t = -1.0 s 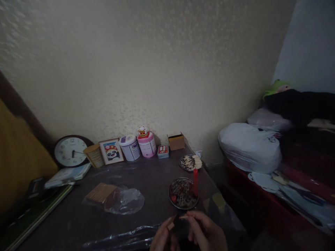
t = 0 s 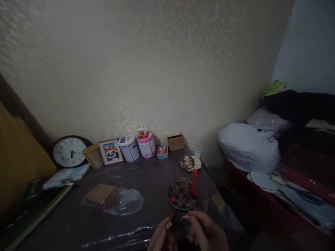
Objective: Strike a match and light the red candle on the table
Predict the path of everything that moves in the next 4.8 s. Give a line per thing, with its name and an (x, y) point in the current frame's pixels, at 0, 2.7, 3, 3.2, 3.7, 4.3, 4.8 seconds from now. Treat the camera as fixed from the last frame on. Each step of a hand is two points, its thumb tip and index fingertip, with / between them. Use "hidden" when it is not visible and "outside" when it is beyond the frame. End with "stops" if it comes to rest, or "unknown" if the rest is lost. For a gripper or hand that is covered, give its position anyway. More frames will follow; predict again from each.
small brown matchbox: hidden (171, 221) (179, 226) (178, 229) (178, 225) stops
right hand: (190, 215)/(186, 216) (181, 217)/(176, 217) (183, 220)/(179, 218) (184, 221)/(180, 217) (180, 220)/(182, 221) (181, 219)/(185, 223) (182, 220)/(185, 224)

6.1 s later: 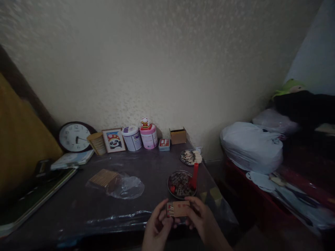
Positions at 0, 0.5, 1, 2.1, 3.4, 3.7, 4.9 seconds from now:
small brown matchbox: (178, 209) (178, 210) (178, 210) (175, 228) (188, 226) (186, 227) (164, 226)
left hand: (170, 215)/(169, 199) (170, 215)/(168, 203) (172, 216)/(169, 203) (185, 232)/(184, 215) (185, 231)/(180, 206) (187, 230)/(183, 209) (161, 218)/(161, 213)
right hand: (185, 206)/(183, 201) (185, 206)/(183, 199) (187, 207)/(184, 197) (183, 218)/(178, 221) (194, 197)/(193, 204) (191, 198)/(189, 203) (168, 220)/(167, 226)

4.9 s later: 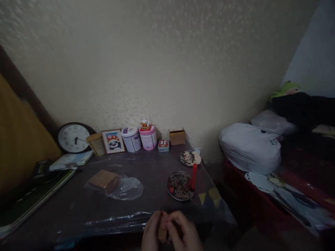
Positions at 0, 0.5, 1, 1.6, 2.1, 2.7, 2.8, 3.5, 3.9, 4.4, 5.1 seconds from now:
small brown matchbox: (163, 227) (177, 213) (177, 214) (176, 214) (176, 214) (176, 214) (176, 214) (168, 212) (162, 208) (162, 209) (171, 212)
wooden matchstick: hidden hidden hidden hidden hidden hidden hidden (191, 197) (190, 198) (187, 200) (180, 206)
left hand: (160, 218)/(160, 214) (174, 220)/(173, 207) (175, 222)/(174, 209) (175, 222)/(173, 209) (175, 222)/(174, 209) (175, 223)/(173, 208) (175, 223)/(173, 208) (163, 215)/(172, 206) (158, 211)/(167, 215) (158, 212)/(168, 209) (165, 216)/(172, 206)
right hand: (167, 221)/(166, 227) (182, 203)/(180, 210) (183, 205)/(180, 211) (182, 205)/(179, 211) (182, 205)/(179, 212) (182, 205)/(179, 212) (182, 205)/(179, 212) (190, 196)/(189, 200) (187, 197)/(184, 193) (189, 198)/(186, 196) (186, 207)/(181, 206)

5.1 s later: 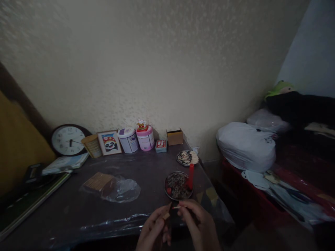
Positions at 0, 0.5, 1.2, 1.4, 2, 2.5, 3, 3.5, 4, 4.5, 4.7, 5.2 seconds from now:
small brown matchbox: (167, 213) (167, 212) (167, 211) (167, 211) (140, 201) (132, 200) (131, 199) (130, 198) (130, 197) stops
wooden matchstick: (177, 207) (176, 209) (176, 211) (176, 213) (183, 194) (182, 195) (183, 195) (182, 195) (179, 193) (176, 190) stops
left hand: (162, 218)/(169, 207) (163, 218)/(169, 207) (163, 217)/(168, 207) (163, 217)/(169, 207) (141, 207)/(145, 201) (129, 201)/(134, 195) (128, 201)/(133, 195) (128, 200)/(132, 196) (129, 200)/(133, 199) (130, 199)/(134, 194) stops
right hand: (182, 208)/(177, 206) (181, 210)/(177, 212) (184, 214)/(178, 212) (182, 216)/(177, 214) (189, 193)/(185, 197) (189, 191)/(186, 198) (189, 192)/(188, 201) (188, 192)/(187, 200) (183, 193)/(182, 195) (181, 190)/(178, 192) (180, 188)/(178, 190) (179, 186)/(178, 189)

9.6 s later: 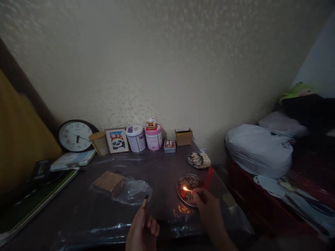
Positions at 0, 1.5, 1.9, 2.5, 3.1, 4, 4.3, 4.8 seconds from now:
right hand: (194, 191)/(192, 194) (189, 196)/(187, 202) (189, 195)/(188, 201) (187, 196)/(185, 202) (190, 194)/(188, 197) stops

